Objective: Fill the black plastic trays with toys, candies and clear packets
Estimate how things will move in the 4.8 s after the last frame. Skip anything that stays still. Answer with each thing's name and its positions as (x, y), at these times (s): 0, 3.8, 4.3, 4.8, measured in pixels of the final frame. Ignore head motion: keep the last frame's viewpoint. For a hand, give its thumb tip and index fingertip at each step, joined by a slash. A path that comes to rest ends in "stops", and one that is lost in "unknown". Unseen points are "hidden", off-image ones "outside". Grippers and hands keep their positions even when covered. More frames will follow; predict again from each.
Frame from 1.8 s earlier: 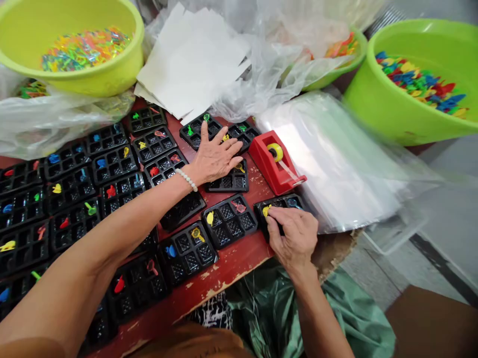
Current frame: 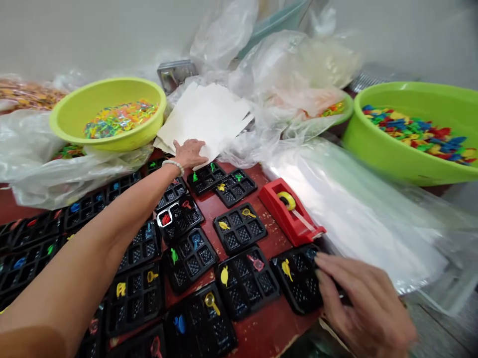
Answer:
bunch of colorful plastic rings: hidden (364, 75) (210, 201) (98, 345)
left hand: (205, 158)/(206, 149) (268, 133)/(268, 97) (190, 161)/(225, 159) (61, 298)/(47, 326)
right hand: (319, 267)/(317, 262) (372, 61)/(386, 38) (197, 207)/(188, 165) outside/(18, 327)

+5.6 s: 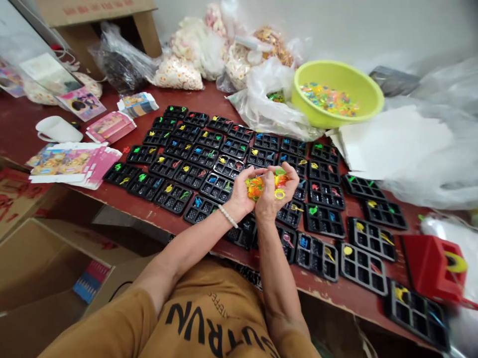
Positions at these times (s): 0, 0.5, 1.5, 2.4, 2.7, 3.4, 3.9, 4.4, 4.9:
bunch of colorful plastic rings: (263, 185) (230, 160) (154, 165) (146, 171) (145, 172) (141, 178) (142, 182) (137, 184) (132, 187)
orange plastic ring: hidden hidden hidden (203, 113) (198, 122) stops
green plastic ring: hidden hidden hidden hidden hidden hidden (205, 149) (195, 169) (195, 169)
left hand: (254, 167)/(264, 169) (226, 152)/(228, 151) (155, 159)/(155, 154) (146, 166)/(147, 161) (146, 167)/(146, 162) (142, 171)/(143, 168) (142, 173)/(144, 171) (137, 175)/(139, 173) (134, 179)/(134, 176)
right hand: (269, 172)/(285, 164) (241, 134)/(253, 130) (224, 121)/(224, 119) (201, 116)/(198, 110) (200, 116)/(198, 111) (207, 136)/(207, 136) (198, 147)/(206, 148) (201, 150)/(205, 150) (198, 154)/(201, 155)

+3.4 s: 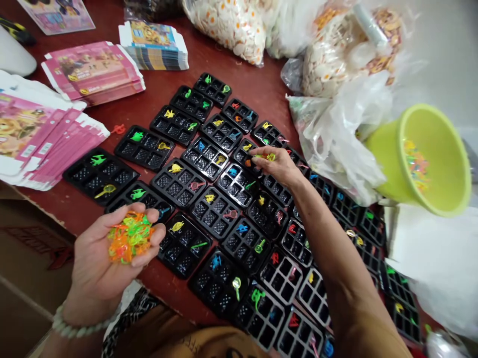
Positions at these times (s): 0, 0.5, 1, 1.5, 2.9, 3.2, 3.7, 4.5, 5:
bunch of colorful plastic rings: (130, 238) (129, 243) (119, 246) (107, 254) (106, 243) (98, 242) (96, 240) stops
green plastic ring: hidden (246, 185) (218, 204) stops
left hand: (135, 218)/(138, 210) (133, 219)/(138, 215) (123, 222)/(127, 219) (115, 228)/(116, 226) (112, 220)/(113, 216) (106, 221)/(107, 214) (103, 219)/(104, 213) stops
right hand: (252, 158)/(249, 154) (242, 185)/(248, 183) (241, 187)/(242, 182) (233, 191)/(235, 188) (230, 127)/(233, 125) (219, 121)/(223, 122) (220, 131)/(218, 129) (224, 130)/(221, 128) (205, 121)/(208, 123)

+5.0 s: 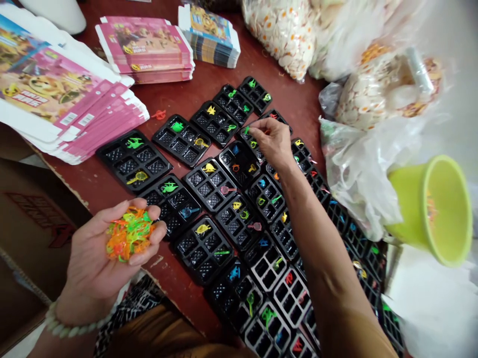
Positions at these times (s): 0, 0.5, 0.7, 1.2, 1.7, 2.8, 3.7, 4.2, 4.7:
bunch of colorful plastic rings: (129, 235) (121, 230) (121, 227) (119, 221) (119, 219) (123, 217) (117, 217) (90, 245) (81, 249)
orange plastic ring: hidden hidden hidden hidden hidden hidden hidden (189, 136) (167, 146)
left hand: (134, 211)/(139, 207) (128, 206)/(132, 200) (129, 207)/(130, 198) (128, 202)/(128, 193) (127, 206)/(125, 192) (126, 203)/(129, 189) (121, 198)/(124, 189) (94, 221)/(96, 217) (87, 222)/(88, 220)
right hand: (249, 128)/(249, 130) (232, 107)/(229, 112) (243, 96)/(241, 99) (261, 65)/(255, 86) unknown

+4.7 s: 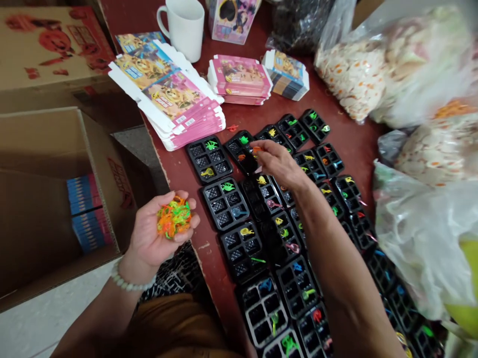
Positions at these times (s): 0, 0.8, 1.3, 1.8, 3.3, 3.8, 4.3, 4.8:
bunch of colorful plastic rings: (173, 217) (181, 206) (180, 204) (179, 190) stops
orange plastic ring: (255, 150) (232, 160) (217, 151) (198, 163) stops
red-orange plastic ring: hidden hidden hidden hidden hidden hidden (211, 200) (255, 191)
left hand: (178, 198)/(183, 197) (184, 187)/(190, 187) (181, 185)/(190, 182) (176, 171)/(189, 162) (176, 168)/(194, 162) (176, 169)/(191, 166) stops
right hand: (254, 152)/(247, 148) (235, 159)/(227, 156) (222, 147)/(216, 150) (237, 151)/(230, 143) (231, 205)/(226, 202) (220, 204)/(215, 207) (217, 201)/(211, 201) (261, 189)/(257, 192)

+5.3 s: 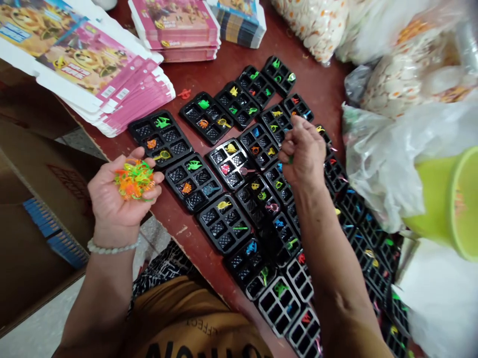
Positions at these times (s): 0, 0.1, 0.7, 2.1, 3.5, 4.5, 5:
bunch of colorful plastic rings: (134, 180) (134, 181) (128, 182) (174, 204) (251, 255) (230, 237) (190, 219)
left hand: (124, 155)/(141, 149) (122, 155)/(140, 151) (119, 155)/(137, 155) (176, 185)/(184, 174) (257, 219)/(257, 226) (235, 215)/(243, 216) (194, 203)/(204, 199)
right hand: (295, 117)/(291, 120) (292, 115)/(284, 119) (303, 171)/(287, 175) (304, 162)/(300, 160) (270, 247)/(259, 240) (325, 207)/(323, 200) (313, 194)/(316, 180)

